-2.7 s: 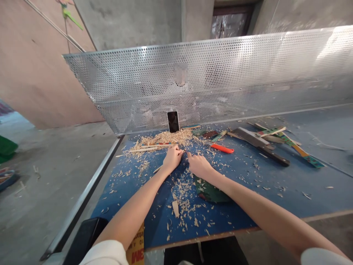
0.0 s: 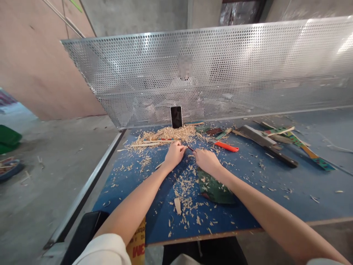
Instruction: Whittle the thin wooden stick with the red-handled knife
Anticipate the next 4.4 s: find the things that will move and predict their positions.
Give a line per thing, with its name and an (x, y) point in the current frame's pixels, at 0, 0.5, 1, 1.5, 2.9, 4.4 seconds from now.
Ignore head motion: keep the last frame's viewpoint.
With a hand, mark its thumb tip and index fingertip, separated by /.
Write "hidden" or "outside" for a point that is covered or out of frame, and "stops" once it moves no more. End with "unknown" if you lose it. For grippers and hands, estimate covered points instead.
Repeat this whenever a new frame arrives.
right hand: (195, 153)/(197, 155) (194, 154)/(193, 150) stops

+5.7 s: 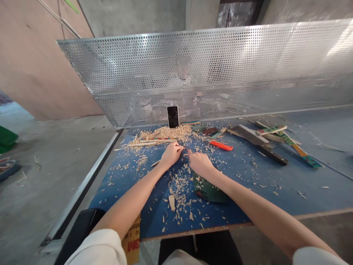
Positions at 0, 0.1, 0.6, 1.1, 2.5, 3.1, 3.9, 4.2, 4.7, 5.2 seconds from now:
thin wooden stick: (179, 149) (179, 149) (189, 145) stops
red-handled knife: (218, 145) (218, 145) (218, 145) (218, 145) (206, 146) (206, 147) (207, 148) (206, 148) (206, 147) (203, 146)
small thin file with dark red handle: (188, 150) (189, 150) hidden hidden (199, 156) stops
left hand: (183, 148)/(182, 154) (182, 147)/(181, 152) (199, 144)/(201, 143) (197, 142)/(199, 140) (196, 146)/(187, 150) stops
right hand: (194, 159)/(190, 152) (195, 157)/(192, 151) (201, 145)/(199, 141) (195, 150)/(195, 147) (207, 138)/(208, 152) (207, 138)/(204, 152) (208, 140)/(204, 151) (208, 141)/(203, 152) (208, 140)/(203, 150) (204, 139)/(202, 150)

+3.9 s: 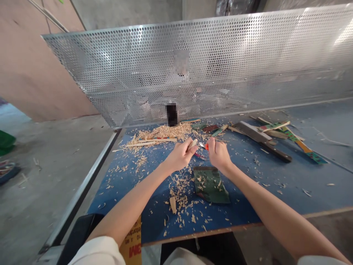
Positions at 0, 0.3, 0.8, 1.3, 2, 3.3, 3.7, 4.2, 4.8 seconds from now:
thin wooden stick: (190, 147) (190, 148) (190, 147) (189, 146) (193, 148) (192, 149) (193, 148) (199, 154) (185, 165)
red-handled knife: (207, 146) (207, 147) (207, 146) (204, 145) (204, 146) (204, 146) (204, 146) (217, 138) (216, 144)
left hand: (198, 147)/(189, 152) (198, 148)/(189, 152) (197, 148)/(189, 152) (197, 147)/(187, 151) (199, 148)/(192, 155) (197, 147)/(192, 156) (198, 147)/(192, 156) (210, 154)/(200, 163) (203, 149)/(200, 160)
right hand: (209, 139)/(204, 150) (209, 140)/(204, 151) (209, 139)/(204, 149) (204, 139)/(203, 150) (204, 144)/(202, 144) (206, 141)/(203, 149) (207, 140)/(205, 150) (216, 132)/(215, 140) (204, 145)/(202, 146)

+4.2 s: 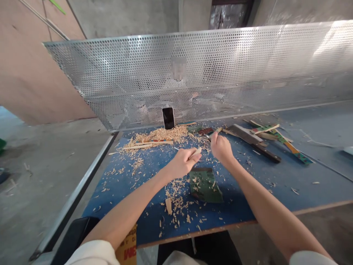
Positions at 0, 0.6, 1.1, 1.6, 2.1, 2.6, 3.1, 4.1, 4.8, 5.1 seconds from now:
thin wooden stick: (193, 155) (180, 166) (185, 149) (186, 148) (186, 148) (187, 149) (177, 168) (177, 169) (174, 164) (176, 165)
red-handled knife: (211, 141) (209, 146) (203, 149) (202, 149) (201, 149) (199, 150) stops
left hand: (203, 155)/(193, 163) (196, 150)/(194, 161) (192, 145)/(189, 153) (192, 147)/(186, 153) (191, 148)/(189, 151) (191, 148)/(190, 153) (191, 146)/(189, 156) (192, 146)/(187, 155) (192, 146)/(185, 155) (192, 146)/(188, 152)
right hand: (210, 134)/(209, 143) (197, 147)/(196, 148) (197, 147)/(205, 154) (197, 149)/(200, 154) (197, 149)/(199, 154) (198, 151)/(199, 153) (197, 151)/(197, 153) (197, 150)/(197, 152) (196, 150)/(197, 154) (198, 149)/(198, 151)

